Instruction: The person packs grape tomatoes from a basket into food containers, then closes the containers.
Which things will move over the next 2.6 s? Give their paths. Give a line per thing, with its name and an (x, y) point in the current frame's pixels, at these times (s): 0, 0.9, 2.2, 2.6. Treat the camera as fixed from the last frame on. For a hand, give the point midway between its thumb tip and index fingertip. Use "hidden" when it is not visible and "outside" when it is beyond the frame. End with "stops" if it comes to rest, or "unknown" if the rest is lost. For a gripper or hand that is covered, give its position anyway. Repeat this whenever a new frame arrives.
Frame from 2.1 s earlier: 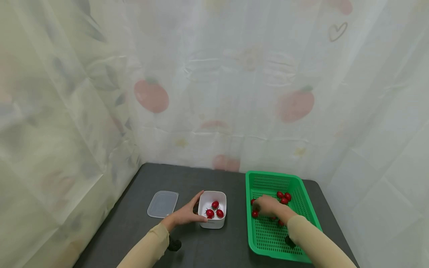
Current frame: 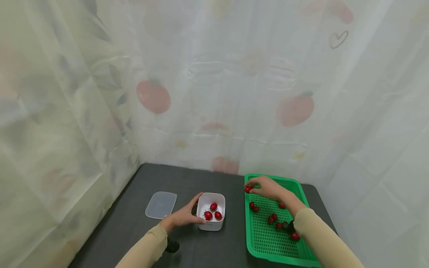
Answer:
red grape tomato: (247, 190) (221, 191) (213, 209) (216, 220)
right hand: (243, 190) (216, 193) (208, 210) (210, 207)

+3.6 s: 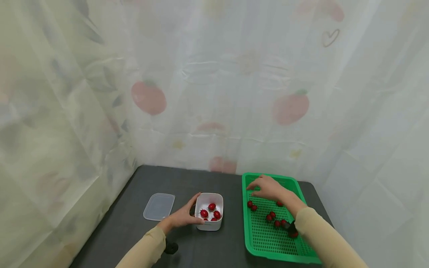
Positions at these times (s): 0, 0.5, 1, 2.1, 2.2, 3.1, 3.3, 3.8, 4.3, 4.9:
red grape tomato: (272, 214) (272, 214) (272, 214) (272, 214) (272, 213) (272, 207) (269, 201) (255, 189) (236, 188) (219, 193)
right hand: (245, 194) (260, 200) (267, 208) (268, 215) (268, 216) (268, 209) (265, 202) (250, 191) (230, 191) (214, 195)

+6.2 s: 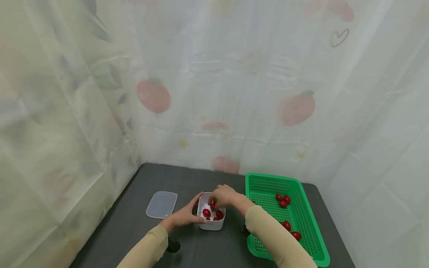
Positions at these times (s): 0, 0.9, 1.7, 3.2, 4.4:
red grape tomato: (213, 206) (212, 215) stops
red grape tomato: (272, 219) (272, 219) (272, 219) (271, 220) (261, 195)
right hand: (207, 207) (228, 192) (265, 211) (267, 220) (255, 196)

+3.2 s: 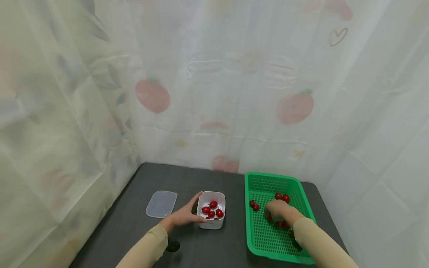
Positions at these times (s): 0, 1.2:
red grape tomato: (270, 219) (261, 194)
right hand: (267, 219) (255, 195)

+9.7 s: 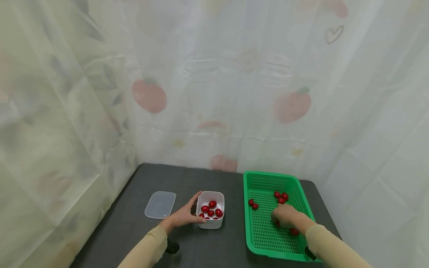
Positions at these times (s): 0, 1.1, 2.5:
red grape tomato: (278, 224) (278, 226) (266, 198)
right hand: (278, 221) (277, 227) (261, 201)

